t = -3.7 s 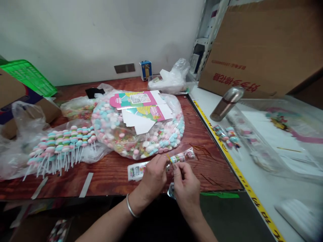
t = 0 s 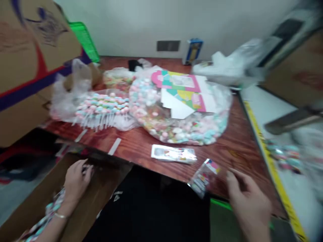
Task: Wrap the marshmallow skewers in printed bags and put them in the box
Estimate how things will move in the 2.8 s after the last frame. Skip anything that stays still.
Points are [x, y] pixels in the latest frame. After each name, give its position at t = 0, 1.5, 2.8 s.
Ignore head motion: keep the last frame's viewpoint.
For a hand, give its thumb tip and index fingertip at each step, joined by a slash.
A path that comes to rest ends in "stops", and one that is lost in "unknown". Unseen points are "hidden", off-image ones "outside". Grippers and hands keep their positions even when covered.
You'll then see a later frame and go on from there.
printed clear bag: [204, 177] [194, 157] [140, 133]
left hand: [93, 166]/[89, 159] [195, 152]/[189, 154] [137, 128]/[136, 135]
right hand: [228, 174]/[228, 170] [204, 166]/[200, 169] [151, 131]/[151, 129]

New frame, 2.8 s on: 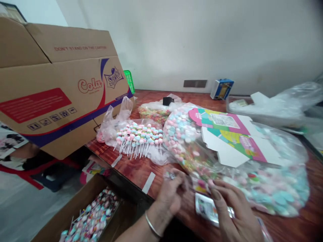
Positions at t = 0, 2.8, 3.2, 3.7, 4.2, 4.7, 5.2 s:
printed clear bag: [188, 180] [246, 216] [245, 224] [251, 222] [253, 222] [259, 224] [264, 228]
left hand: [184, 174]/[180, 179] [262, 210]/[254, 211] [274, 220]/[260, 220] [275, 220]/[270, 230] [268, 216]/[280, 236] [287, 231]/[282, 226] [277, 213]/[285, 234]
right hand: [204, 183]/[200, 176] outside outside outside outside outside outside

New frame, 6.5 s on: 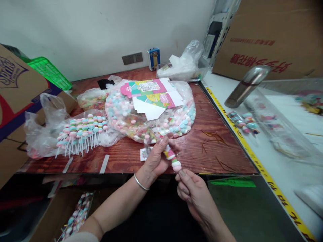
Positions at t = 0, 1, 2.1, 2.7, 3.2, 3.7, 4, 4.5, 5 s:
printed clear bag: [163, 147] [162, 144] [174, 152] [170, 152] [171, 150] [172, 149] [174, 148] [180, 149] [173, 146]
pastel marshmallow skewer: [172, 157] [168, 153] [175, 154] [172, 154] [173, 153] [173, 152] [175, 150] [180, 149] [174, 147]
left hand: [170, 138]/[174, 138] [158, 134]/[168, 139] [169, 139]/[177, 146] [168, 138]/[174, 143] [173, 142]/[179, 147] [170, 138]/[175, 141] [173, 140]/[178, 142] [185, 152]/[190, 156] [189, 158]/[194, 159]
right hand: [180, 169]/[177, 178] [181, 172]/[178, 180] [181, 165]/[179, 176] [185, 170]/[182, 179] [185, 165]/[182, 176] [182, 170]/[179, 173] [186, 167]/[182, 177] [187, 165]/[183, 171] [186, 158]/[183, 164]

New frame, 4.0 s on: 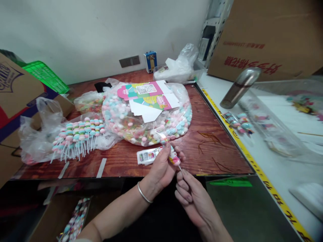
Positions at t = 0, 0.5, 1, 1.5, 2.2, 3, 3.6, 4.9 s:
printed clear bag: [170, 150] [176, 151] [170, 148] [168, 150] [167, 142] [175, 144] [184, 145] [182, 142]
pastel marshmallow skewer: [171, 152] [176, 151] [171, 149] [168, 150] [167, 142] [175, 144] [184, 145] [181, 143]
gold twist tie: hidden hidden hidden hidden [220, 164] [220, 154] [219, 146] [171, 154]
left hand: [169, 142]/[174, 144] [181, 154]/[186, 158] [185, 159]/[191, 161] [178, 156]/[182, 157] [171, 152]/[171, 154] [171, 150]/[172, 153] [170, 147]/[174, 150] [169, 152]/[174, 151]
right hand: [183, 169]/[179, 179] [183, 167]/[180, 173] [183, 160]/[180, 165] [179, 163]/[178, 164] [225, 169]/[222, 169] [224, 155]/[222, 158] [215, 154]/[214, 156] [174, 154]/[172, 157]

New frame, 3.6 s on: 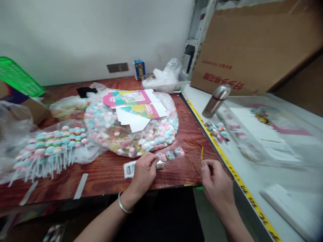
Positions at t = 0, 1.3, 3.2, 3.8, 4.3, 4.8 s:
gold twist tie: [202, 155] [159, 165] hidden hidden hidden hidden
printed clear bag: hidden hidden [143, 165] [147, 160] [171, 145] [169, 159]
left hand: [157, 158]/[161, 160] [156, 164]/[161, 162] [91, 224]/[90, 227] [150, 170]/[148, 154] [149, 170]/[149, 156] [161, 156]/[160, 154]
right hand: [199, 163]/[197, 165] [161, 166]/[159, 168] [154, 161]/[155, 157] [152, 162]/[151, 162] [183, 153]/[183, 148] [176, 165]/[180, 155]

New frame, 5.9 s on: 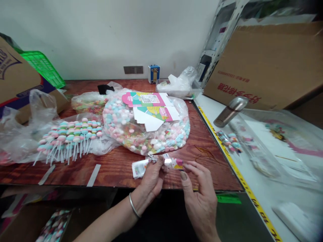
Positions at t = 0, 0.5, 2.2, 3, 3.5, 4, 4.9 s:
printed clear bag: [168, 162] [165, 162] [97, 152] [107, 151] [146, 155] [156, 159] [169, 167]
pastel marshmallow skewer: hidden hidden hidden [135, 142] [150, 158] [167, 177] [170, 171]
left hand: [163, 156]/[161, 160] [162, 156]/[158, 161] [94, 146]/[94, 150] [104, 146]/[102, 150] [146, 149]/[143, 148] [162, 150]/[160, 151] [171, 156]/[176, 161]
right hand: [184, 173]/[184, 165] [180, 172]/[182, 165] [123, 146]/[123, 147] [149, 154]/[151, 152] unknown

